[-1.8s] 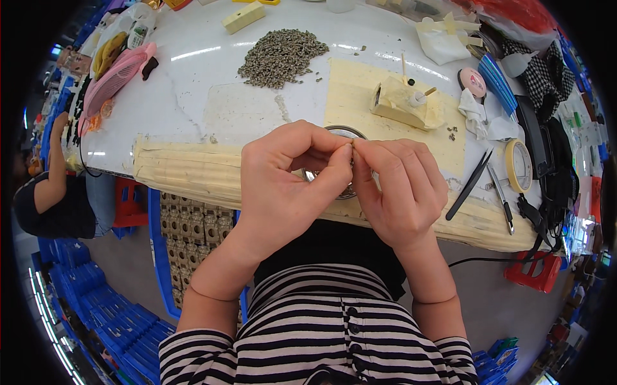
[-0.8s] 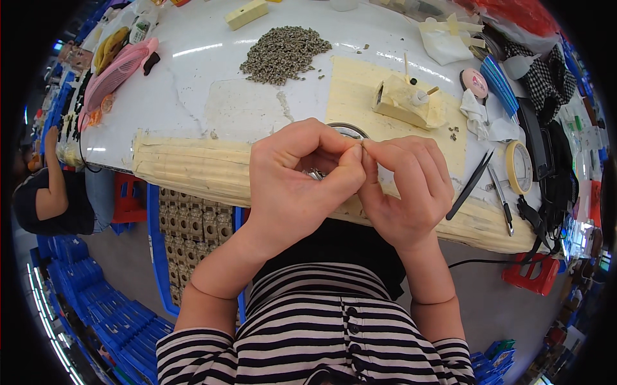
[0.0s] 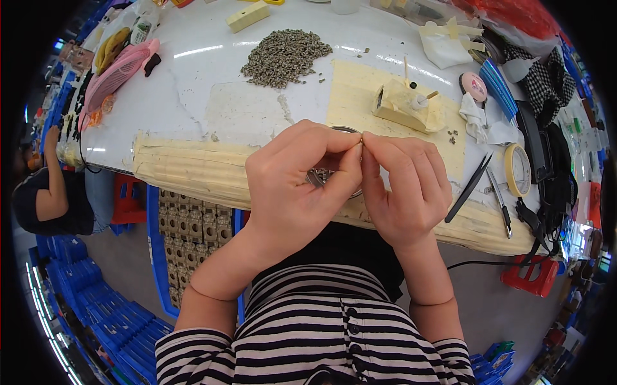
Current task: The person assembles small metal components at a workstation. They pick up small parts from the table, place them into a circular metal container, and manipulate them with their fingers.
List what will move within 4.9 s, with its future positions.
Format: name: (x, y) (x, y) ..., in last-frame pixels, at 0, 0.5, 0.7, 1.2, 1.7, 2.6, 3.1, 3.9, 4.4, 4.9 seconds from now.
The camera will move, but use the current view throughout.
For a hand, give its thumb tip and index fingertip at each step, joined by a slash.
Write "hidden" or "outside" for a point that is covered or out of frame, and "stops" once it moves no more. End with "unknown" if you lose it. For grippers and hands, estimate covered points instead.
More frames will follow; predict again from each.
small metal part: (362, 138) (361, 140) (363, 141) (360, 141) (358, 144) (369, 150) (356, 144) (356, 141) (353, 145) (367, 143)
left hand: (354, 150)/(352, 145) (353, 150)/(355, 145) (355, 151)/(358, 146) (350, 150)/(352, 145) (351, 154)/(350, 154) (362, 159)/(360, 159) (350, 149)/(350, 154) (350, 147)/(345, 156) (346, 143)/(343, 159) (344, 157)/(353, 141)
right hand: (365, 151)/(372, 135) (366, 157)/(373, 133) (368, 160)/(374, 136) (368, 153)/(372, 137) (366, 153)/(370, 142) (369, 160)/(378, 158) (363, 153)/(370, 143) (364, 152)/(366, 139) (362, 155)/(365, 142) (371, 154)/(375, 149)

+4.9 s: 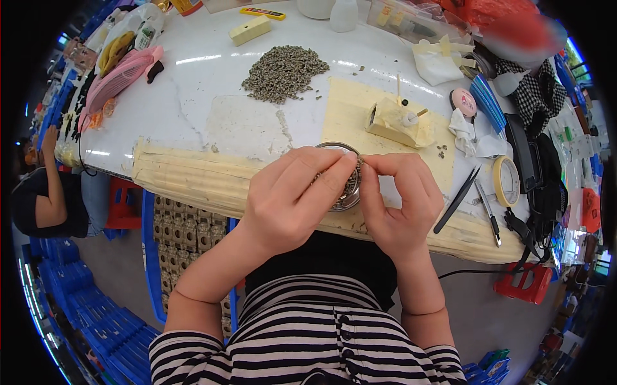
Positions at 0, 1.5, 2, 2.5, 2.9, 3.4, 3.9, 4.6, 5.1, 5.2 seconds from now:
left hand: (338, 171)/(347, 156) (343, 175)/(345, 163) (334, 173)/(344, 163) (343, 179)/(350, 170) (347, 175)/(351, 169) (342, 171)/(351, 166) (337, 178)/(346, 167) stops
right hand: (364, 168)/(368, 164) (359, 172)/(362, 164) (355, 174)/(362, 170) (359, 180)/(366, 177) (360, 178)/(367, 175) (358, 177)/(367, 173) (358, 176)/(365, 176) (361, 170)/(368, 168) stops

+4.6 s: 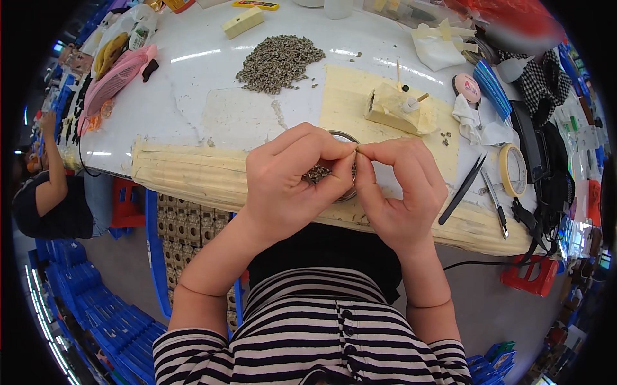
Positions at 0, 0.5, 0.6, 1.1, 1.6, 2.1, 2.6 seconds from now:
small metal part: (357, 147) (351, 151) (355, 149) (386, 168) stops
tiny metal pin: hidden hidden hidden (348, 162) (355, 190) (368, 193) (377, 191)
left hand: (347, 157)/(345, 152) (343, 161)/(340, 158) (343, 160)/(343, 156) (334, 165)/(342, 158) (343, 194)/(351, 184) (357, 198)/(366, 193) (366, 200)/(374, 190)
right hand: (360, 158)/(367, 157) (357, 158)/(362, 155) (358, 158)/(365, 155) (392, 174)/(397, 171) (393, 203)/(397, 190) (376, 203)/(378, 191) (382, 199)/(387, 189)

